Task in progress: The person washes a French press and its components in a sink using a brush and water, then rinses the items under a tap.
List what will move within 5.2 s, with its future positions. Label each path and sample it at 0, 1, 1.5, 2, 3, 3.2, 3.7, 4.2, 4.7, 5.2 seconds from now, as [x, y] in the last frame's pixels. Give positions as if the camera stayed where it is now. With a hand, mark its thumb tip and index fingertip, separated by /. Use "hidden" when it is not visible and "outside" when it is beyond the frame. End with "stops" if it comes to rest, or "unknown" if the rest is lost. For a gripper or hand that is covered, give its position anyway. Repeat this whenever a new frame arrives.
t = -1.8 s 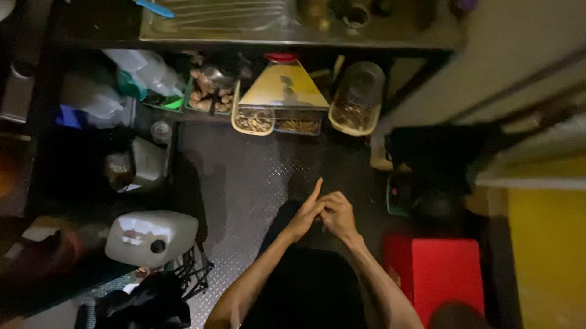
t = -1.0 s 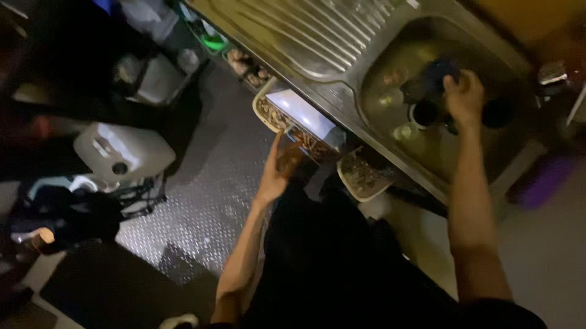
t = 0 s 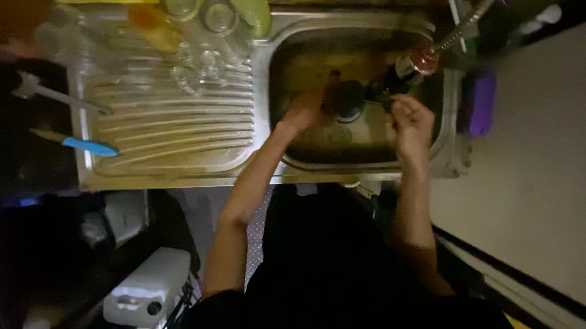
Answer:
blue-handled French press carafe: [342, 97] [343, 76] [299, 119] [304, 144] [305, 145] [305, 152] [308, 153] [305, 155] [308, 157] [304, 160]
French press plunger with blue lid: [374, 97] [376, 128] [378, 124] [372, 112] stops
left hand: [334, 118]/[335, 79] [339, 92]/[340, 85] [279, 126]/[288, 141] [280, 162]/[287, 164] [292, 132]/[293, 132] [296, 132]/[293, 140] [299, 127]/[297, 131] [303, 134]/[295, 140] [306, 132]/[296, 138] [300, 136]/[287, 146]
right hand: [394, 103]/[389, 100] [364, 149]/[367, 140] [375, 159]/[371, 152] unknown

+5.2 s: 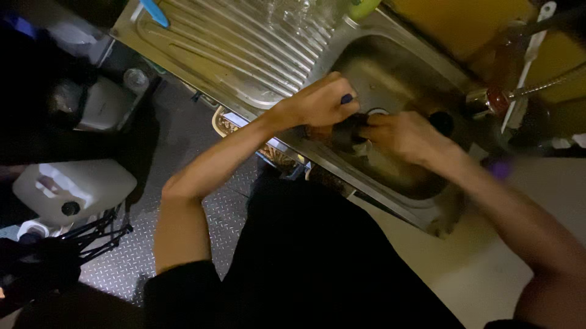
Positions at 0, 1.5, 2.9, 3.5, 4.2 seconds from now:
blue-handled French press carafe: [337, 133] [350, 122] [348, 125] [356, 115] [351, 108]
left hand: [359, 102]/[339, 105] [368, 106]/[361, 107] [368, 103]/[364, 109] [368, 94]/[365, 98] [354, 97]/[347, 100]
right hand: [373, 147]/[365, 139] [354, 142]/[356, 138] [355, 137]/[356, 134] [372, 137]/[367, 125] [357, 121]/[355, 116]

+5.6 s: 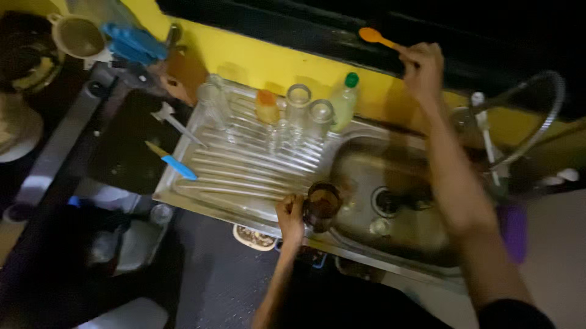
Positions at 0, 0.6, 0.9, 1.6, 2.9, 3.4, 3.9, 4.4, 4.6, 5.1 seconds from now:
blue-handled French press carafe: [321, 206] [268, 258] [229, 300] [161, 314] [90, 235] [88, 232] [106, 226] [201, 269] [230, 293] [365, 208]
left hand: [298, 197]/[299, 201] [245, 266]/[248, 278] [223, 320]/outside outside outside unknown
right hand: [410, 57]/[400, 48] [411, 53]/[398, 45] [367, 115]/[367, 103] [196, 298]/[187, 306] [93, 237]/[96, 232] [95, 235]/[98, 231] [128, 211]/[125, 218] [214, 267]/[203, 273] [256, 278]/[242, 280] [420, 250]/[416, 247]

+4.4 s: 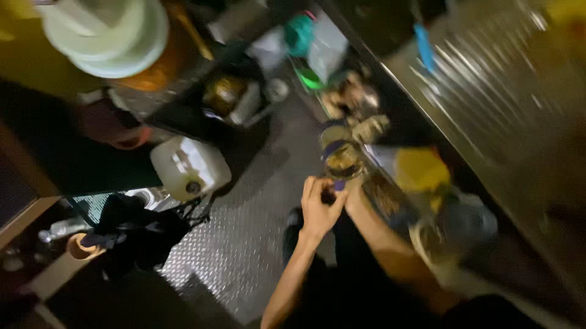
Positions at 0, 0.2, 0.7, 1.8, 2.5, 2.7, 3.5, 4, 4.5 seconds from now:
blue-handled French press carafe: [340, 154] [405, 187] outside outside outside outside outside outside outside
left hand: [343, 193]/[330, 186] [411, 231]/[404, 215] outside/[572, 205] outside [582, 204]/outside [568, 204]/outside outside outside [583, 225]/[579, 214]
right hand: [351, 159]/[341, 158] [408, 191]/[394, 184] outside/[585, 258] outside outside outside outside outside outside

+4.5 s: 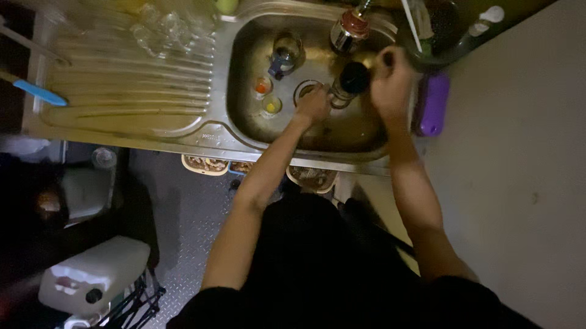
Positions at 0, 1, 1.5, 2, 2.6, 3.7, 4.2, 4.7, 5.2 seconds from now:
black-framed glass French press carafe: [340, 93] [282, 99] [258, 105] [252, 99] [208, 119] [205, 91] [219, 123] [225, 140] [228, 144]
orange long-handled spoon: hidden hidden hidden hidden outside outside [267, 109] [284, 123] [272, 130]
left hand: [331, 97]/[328, 88] [264, 126]/[265, 126] [248, 133]/[249, 130] [233, 139]/[238, 136] [201, 142]/[208, 132] [200, 75]/[201, 86] [245, 82]/[238, 89] [253, 93]/[239, 106] [259, 100]/[250, 108]
right hand: [380, 59]/[383, 55] [365, 152]/[372, 131] [331, 123]/[334, 109] [343, 126]/[345, 117] outside outside [286, 128]/[265, 110] [302, 148]/[281, 131] [287, 141]/[269, 129]

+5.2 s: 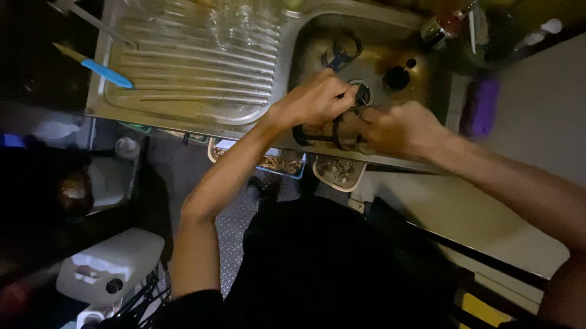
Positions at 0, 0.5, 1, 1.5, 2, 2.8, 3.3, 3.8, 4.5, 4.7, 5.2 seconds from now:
black-framed glass French press carafe: [330, 131] [332, 127] [327, 125] [329, 130] [329, 117] [323, 109] [307, 131] [206, 162] [123, 229] [133, 199] [44, 162]
orange long-handled spoon: [361, 121] [362, 120] [354, 117] [360, 122] [377, 108] [383, 61] outside hidden hidden hidden hidden
left hand: [354, 92]/[336, 100] [348, 93]/[336, 103] [343, 91]/[330, 99] [347, 95]/[333, 103] [337, 86]/[327, 93] [316, 83]/[311, 93] [277, 123]/[280, 130] [199, 187]/[216, 189] [123, 250]/[123, 251] [117, 230]/[114, 234] [166, 239]/[170, 234]
right hand: [370, 133]/[351, 121] [364, 127]/[361, 133] [362, 131]/[349, 123] [368, 138]/[351, 132] [413, 127]/[397, 107] [421, 78]/[411, 72] outside unknown

